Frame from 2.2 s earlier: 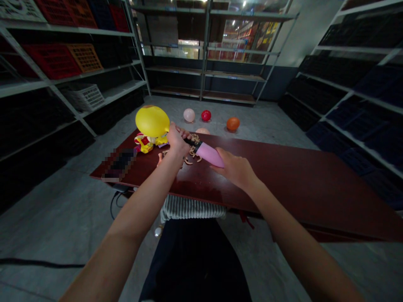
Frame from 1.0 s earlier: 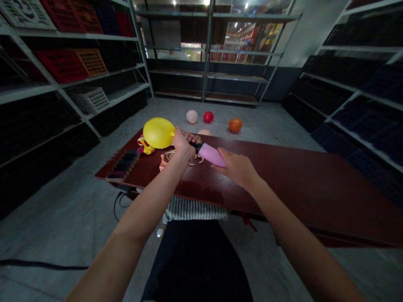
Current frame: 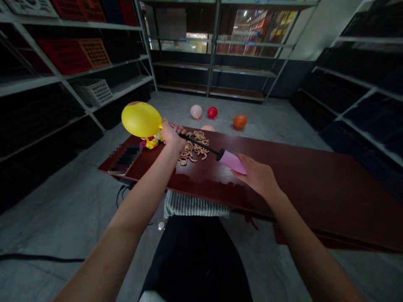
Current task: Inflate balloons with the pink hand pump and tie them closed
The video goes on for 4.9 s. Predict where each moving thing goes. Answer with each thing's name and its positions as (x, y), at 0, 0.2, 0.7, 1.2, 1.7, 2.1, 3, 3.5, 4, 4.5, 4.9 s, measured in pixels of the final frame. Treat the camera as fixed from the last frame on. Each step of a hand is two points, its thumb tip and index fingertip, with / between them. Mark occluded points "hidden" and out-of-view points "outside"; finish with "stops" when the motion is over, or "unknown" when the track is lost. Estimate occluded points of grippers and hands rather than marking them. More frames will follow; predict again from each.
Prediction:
yellow balloon: (141, 119) (154, 124) (162, 124) (144, 122) (134, 116) (155, 123) (143, 127) (149, 121) (153, 121) (136, 124) (145, 119)
pink hand pump: (230, 160) (228, 158) (218, 155) (229, 163) (227, 160) (213, 155) (230, 164) (218, 156) (213, 153) (228, 164) (227, 159)
left hand: (168, 117)/(171, 128) (177, 117)/(181, 130) (186, 122)/(188, 133) (171, 120)/(170, 130) (164, 115)/(167, 127) (179, 117)/(184, 134) (163, 117)/(169, 129) (175, 118)/(178, 131) (177, 117)/(180, 131) (164, 116)/(165, 128) (170, 113)/(175, 128)
right hand: (233, 169)/(236, 156) (230, 167)/(233, 153) (221, 165)/(225, 150) (233, 172)/(235, 158) (231, 169)/(232, 155) (215, 166)/(219, 151) (234, 173)/(236, 159) (221, 165)/(224, 151) (214, 164)/(219, 149) (230, 173)/(232, 158) (229, 168)/(232, 154)

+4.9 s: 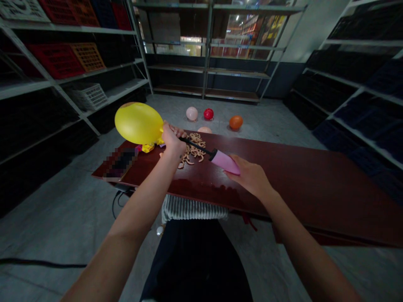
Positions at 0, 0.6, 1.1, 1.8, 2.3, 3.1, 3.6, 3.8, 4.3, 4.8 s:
yellow balloon: (139, 123) (156, 127) (140, 125) (146, 120) (150, 124) (142, 125) (158, 129) (158, 131) (141, 129) (140, 136)
pink hand pump: (224, 161) (213, 157) (226, 167) (218, 155) (214, 154) (230, 168) (218, 159) (216, 159) (230, 171) (225, 161)
left hand: (165, 117)/(171, 131) (181, 122)/(184, 135) (169, 123)/(168, 133) (176, 118)/(181, 132) (178, 119)/(180, 132) (172, 123)/(174, 135) (187, 126)/(189, 138) (186, 128)/(187, 138) (172, 128)/(170, 137) (169, 128)/(169, 136)
right hand: (226, 170)/(228, 156) (215, 168)/(219, 152) (228, 178)/(229, 162) (219, 164)/(222, 149) (215, 165)/(218, 149) (233, 176)/(233, 163) (220, 168)/(223, 154) (221, 171)/(222, 155) (236, 179)/(233, 165) (233, 171)/(230, 158)

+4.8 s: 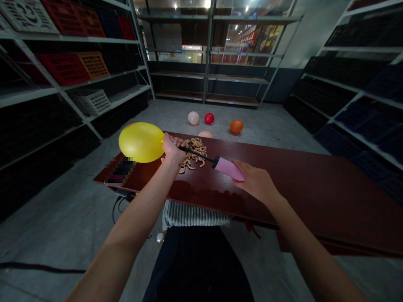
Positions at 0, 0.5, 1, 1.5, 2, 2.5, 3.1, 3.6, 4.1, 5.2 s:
yellow balloon: (142, 142) (148, 135) (139, 130) (138, 135) (151, 133) (142, 131) (124, 134) (166, 125) (161, 135) (174, 117)
pink hand pump: (227, 167) (211, 160) (220, 165) (233, 173) (215, 162) (214, 162) (222, 164) (225, 164) (220, 164) (225, 162)
left hand: (171, 133)/(170, 141) (177, 127)/(180, 141) (172, 130)/(172, 140) (168, 129)/(168, 140) (181, 131)/(181, 143) (176, 132)/(175, 142) (161, 128)/(163, 138) (198, 133)/(201, 144) (193, 137)/(192, 145) (200, 125)/(203, 140)
right hand: (235, 177)/(231, 163) (216, 170)/(216, 154) (225, 175)/(224, 159) (237, 181)/(235, 167) (219, 172)/(219, 159) (218, 173)/(218, 158) (226, 171)/(227, 160) (226, 170)/(230, 160) (221, 171)/(225, 161) (224, 170)/(230, 162)

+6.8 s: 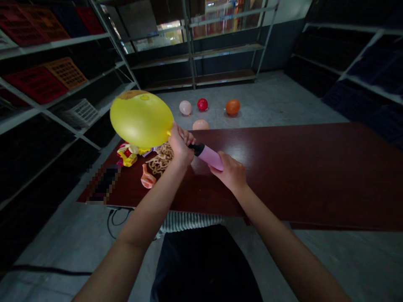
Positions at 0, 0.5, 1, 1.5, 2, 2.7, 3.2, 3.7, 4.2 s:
yellow balloon: (142, 119) (117, 123) (49, 122) (124, 109) (125, 119) (27, 111) (130, 106) (114, 119) (54, 138)
pink hand pump: (211, 157) (206, 160) (202, 165) (210, 158) (207, 159) (203, 166) (212, 156) (207, 159) (206, 165)
left hand: (172, 117)/(178, 135) (160, 120)/(167, 139) (112, 112)/(123, 134) (162, 111)/(171, 132) (167, 121)/(173, 139) (103, 105)/(121, 132) (170, 111)/(178, 130) (159, 117)/(168, 135) (118, 128)/(120, 143)
right hand: (212, 164)/(218, 154) (207, 168)/(212, 155) (206, 171)/(209, 159) (211, 166)/(216, 155) (208, 167)/(213, 155) (206, 171)/(211, 159) (213, 164)/(219, 154) (208, 167)/(214, 155) (213, 169)/(216, 158)

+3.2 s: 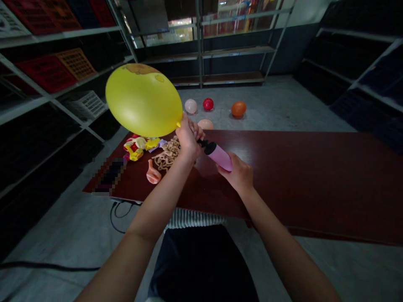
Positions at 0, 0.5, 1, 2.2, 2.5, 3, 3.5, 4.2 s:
yellow balloon: (144, 101) (127, 113) (69, 128) (112, 97) (101, 130) (95, 113) (108, 116) (81, 136)
pink hand pump: (220, 156) (214, 159) (213, 165) (191, 179) (204, 180) (196, 171) (194, 171) (210, 164)
left hand: (182, 108)/(189, 128) (171, 114)/(178, 132) (130, 122)/(131, 137) (160, 124)/(151, 132) (136, 119)/(127, 126) (134, 108)/(129, 124) (153, 117)/(149, 131) (128, 123)/(129, 135)
right hand: (219, 164)/(226, 155) (214, 167)/(221, 155) (220, 170)/(223, 158) (181, 190)/(186, 162) (202, 193)/(196, 166) (197, 166)/(183, 172) (194, 177)/(191, 153) (218, 174)/(212, 151)

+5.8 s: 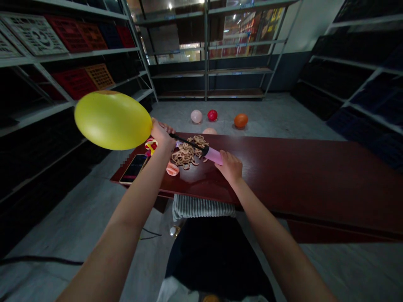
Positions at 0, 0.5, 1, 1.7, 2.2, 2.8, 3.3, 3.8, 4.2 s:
yellow balloon: (113, 121) (153, 131) (141, 133) (119, 129) (138, 130) (134, 133) (129, 132) (146, 139) (132, 141)
pink hand pump: (214, 155) (214, 157) (211, 157) (216, 155) (211, 153) (230, 163) (231, 157) (210, 156) (220, 158)
left hand: (155, 117)/(161, 128) (187, 133)/(190, 142) (175, 129)/(177, 140) (158, 120)/(164, 132) (176, 124)/(181, 136) (170, 129)/(171, 140) (165, 126)/(168, 138) (177, 134)/(177, 145) (172, 134)/(173, 145)
right hand: (218, 161)/(219, 153) (218, 162)/(220, 154) (217, 162)/(218, 155) (220, 160)/(222, 151) (214, 158)/(219, 151) (235, 168)/(238, 159) (233, 164)/(236, 155) (212, 164)/(217, 155) (225, 164)/(227, 155)

